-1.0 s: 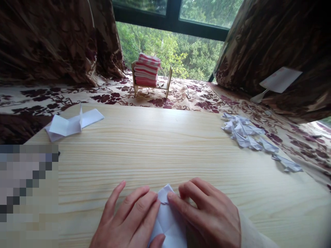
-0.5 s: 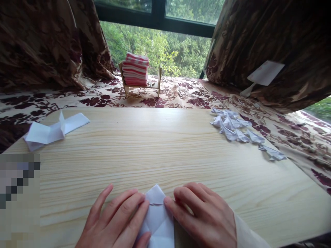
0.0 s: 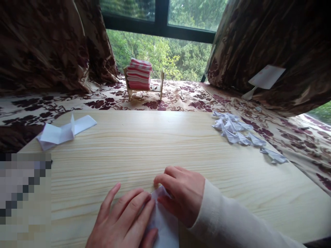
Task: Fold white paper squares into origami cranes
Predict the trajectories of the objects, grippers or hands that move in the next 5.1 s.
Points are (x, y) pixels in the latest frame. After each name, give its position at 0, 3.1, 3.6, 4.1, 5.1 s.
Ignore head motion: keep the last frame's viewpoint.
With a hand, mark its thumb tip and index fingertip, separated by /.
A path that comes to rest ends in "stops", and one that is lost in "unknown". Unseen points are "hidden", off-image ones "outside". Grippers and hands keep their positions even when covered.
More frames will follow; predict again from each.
white origami paper square: (163, 222) (157, 226) (164, 232) (151, 221) (160, 220)
right hand: (162, 196)/(157, 187) (166, 191)/(163, 207) (160, 200)/(160, 211) (168, 207)/(161, 181) (182, 209)/(178, 198)

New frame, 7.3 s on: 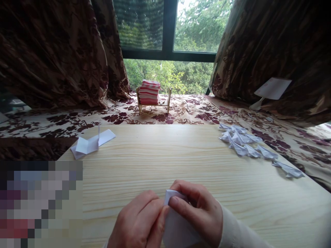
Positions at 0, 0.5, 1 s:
right hand: (169, 200)/(174, 210) (170, 206)/(174, 214) (169, 196)/(180, 217)

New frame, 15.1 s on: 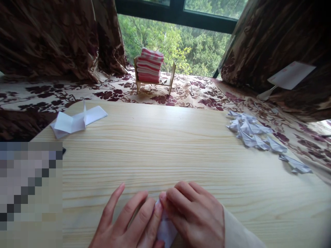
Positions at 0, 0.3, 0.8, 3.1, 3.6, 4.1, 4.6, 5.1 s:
white origami paper square: (166, 225) (165, 225) (165, 227) (162, 232) (158, 198) (157, 188) (157, 176) (155, 162)
left hand: (164, 232)/(163, 211) (160, 237)/(162, 215) (152, 242)/(159, 225) (156, 243)/(161, 227) unknown
right hand: (169, 205)/(168, 214) (182, 216)/(177, 222) (185, 222)/(177, 221) (185, 232)/(178, 231) (168, 196)/(162, 192) unknown

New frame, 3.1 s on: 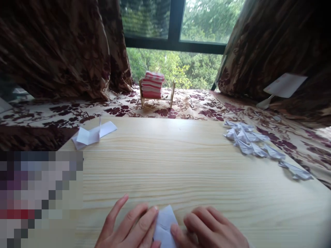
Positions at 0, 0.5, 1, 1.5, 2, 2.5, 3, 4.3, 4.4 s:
white origami paper square: (165, 227) (162, 203) (161, 192) (160, 180) (158, 167) (157, 160) (164, 146) (160, 156) (161, 156)
right hand: (185, 227)/(179, 228) (171, 202)/(166, 198) unknown

